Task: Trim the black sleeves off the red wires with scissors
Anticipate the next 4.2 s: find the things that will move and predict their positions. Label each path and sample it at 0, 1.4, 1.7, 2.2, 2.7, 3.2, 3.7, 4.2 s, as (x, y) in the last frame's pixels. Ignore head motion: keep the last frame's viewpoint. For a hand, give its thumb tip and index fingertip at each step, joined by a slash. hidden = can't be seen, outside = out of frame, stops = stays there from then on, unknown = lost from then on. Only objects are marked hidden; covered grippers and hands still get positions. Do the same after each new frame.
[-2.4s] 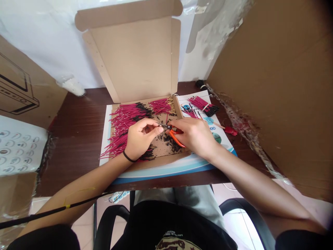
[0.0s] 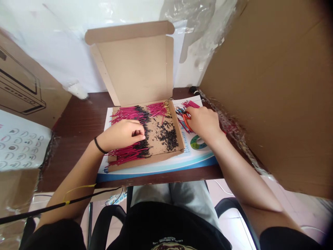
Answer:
orange-handled scissors: (185, 119) (174, 127) (170, 130) (169, 131) (170, 130) (169, 131) (167, 133) (169, 134)
red wire with black sleeve: hidden (154, 125) (153, 125) (150, 136) (152, 131) (154, 129) stops
left hand: (144, 135)/(142, 138) (156, 123)/(155, 126) (154, 122)/(156, 126) (156, 123)/(156, 128) (157, 126)/(155, 128) (157, 127)/(156, 128) (157, 129)/(154, 128) (160, 129)/(155, 130)
right hand: (188, 115)/(189, 114) (172, 123)/(167, 115) (170, 126)/(162, 118) (168, 129)/(164, 126) (170, 127)/(165, 126) (167, 127)/(163, 124) (167, 129)/(162, 127) (167, 130)/(166, 130)

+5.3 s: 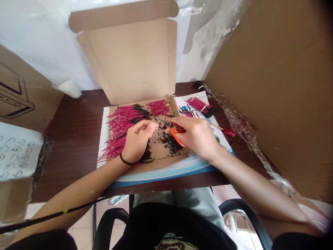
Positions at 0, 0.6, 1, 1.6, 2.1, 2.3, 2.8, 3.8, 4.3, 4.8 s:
left hand: (155, 123)/(157, 126) (160, 125)/(161, 127) (161, 127)/(163, 129) (161, 127)/(164, 131) (160, 126)/(163, 131) (162, 127)/(163, 133) (161, 126)/(163, 130) (162, 127)/(162, 129) (162, 129)/(162, 130) (162, 129)/(158, 127)
right hand: (170, 128)/(165, 121) (167, 129)/(165, 122) (167, 131)/(166, 126) (172, 127)/(168, 121) (170, 130)/(168, 126) (171, 131)/(170, 129) (169, 130)/(168, 126) (171, 129)/(168, 126) (173, 128)/(170, 126) (168, 130)/(168, 128)

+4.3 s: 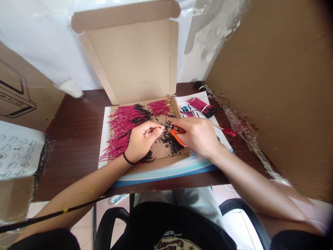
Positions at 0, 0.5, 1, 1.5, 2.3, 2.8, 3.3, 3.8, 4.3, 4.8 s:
left hand: (163, 129)/(163, 130) (163, 129)/(159, 127) (163, 128)/(159, 128) (162, 127)/(161, 128) (161, 125)/(162, 130) (163, 126)/(163, 132) (162, 127)/(164, 131) (161, 128)/(159, 127) (163, 129)/(159, 129) (157, 124)/(157, 131)
right hand: (174, 128)/(171, 126) (169, 130)/(169, 128) (173, 127)/(170, 125) (171, 129)/(169, 127) (171, 129)/(170, 127) (170, 131)/(169, 129) (174, 127)/(170, 125) (170, 129)/(167, 126) (173, 129)/(170, 128) (175, 128)/(167, 120)

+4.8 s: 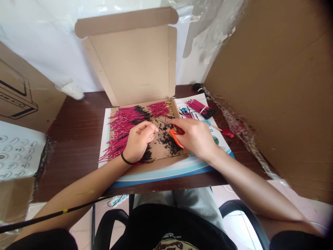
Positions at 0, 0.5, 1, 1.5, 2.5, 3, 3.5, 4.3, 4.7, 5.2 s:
red wire with black sleeve: (154, 128) (152, 127) (156, 128) (158, 128) (157, 129) (159, 130) (158, 129) (154, 134) (163, 139) (159, 133)
left hand: (156, 125)/(157, 132) (156, 123)/(159, 123) (160, 129)/(159, 129) (159, 129)/(162, 127) (160, 132)/(159, 129) (162, 133)/(161, 131) (159, 130)/(161, 128) (151, 124)/(153, 121) (157, 129)/(153, 126) (157, 128)/(157, 126)
right hand: (174, 129)/(167, 121) (174, 129)/(166, 121) (173, 129)/(166, 122) (172, 129)/(166, 122) (171, 132)/(167, 130) (174, 131)/(169, 129) (169, 130)/(168, 126) (169, 126)/(170, 122) (167, 129)/(164, 120) (165, 135)/(160, 129)

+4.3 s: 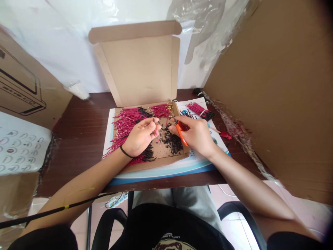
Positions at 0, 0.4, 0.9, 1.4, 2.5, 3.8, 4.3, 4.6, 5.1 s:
orange-handled scissors: (180, 128) (177, 132) (177, 136) (179, 130) (187, 122) (184, 126) (181, 129) (177, 133) (176, 134)
red wire with black sleeve: (158, 133) (166, 138) (162, 132) hidden hidden hidden hidden hidden hidden
red wire with black sleeve: hidden hidden hidden hidden hidden (147, 133) (159, 128) stops
left hand: (155, 123)/(156, 120) (161, 128)/(157, 126) (161, 127)/(160, 125) (158, 123)/(159, 124) (143, 140)/(142, 145) (151, 132)/(152, 136) (165, 126)/(161, 126) (164, 127)/(161, 127) (164, 128)/(164, 127)
right hand: (171, 126)/(172, 122) (169, 129)/(167, 121) (167, 134)/(162, 128) (176, 127)/(169, 126) (186, 119)/(190, 118) (182, 124)/(181, 119) (176, 126)/(174, 120) (173, 131)/(170, 123) (174, 131)/(169, 122)

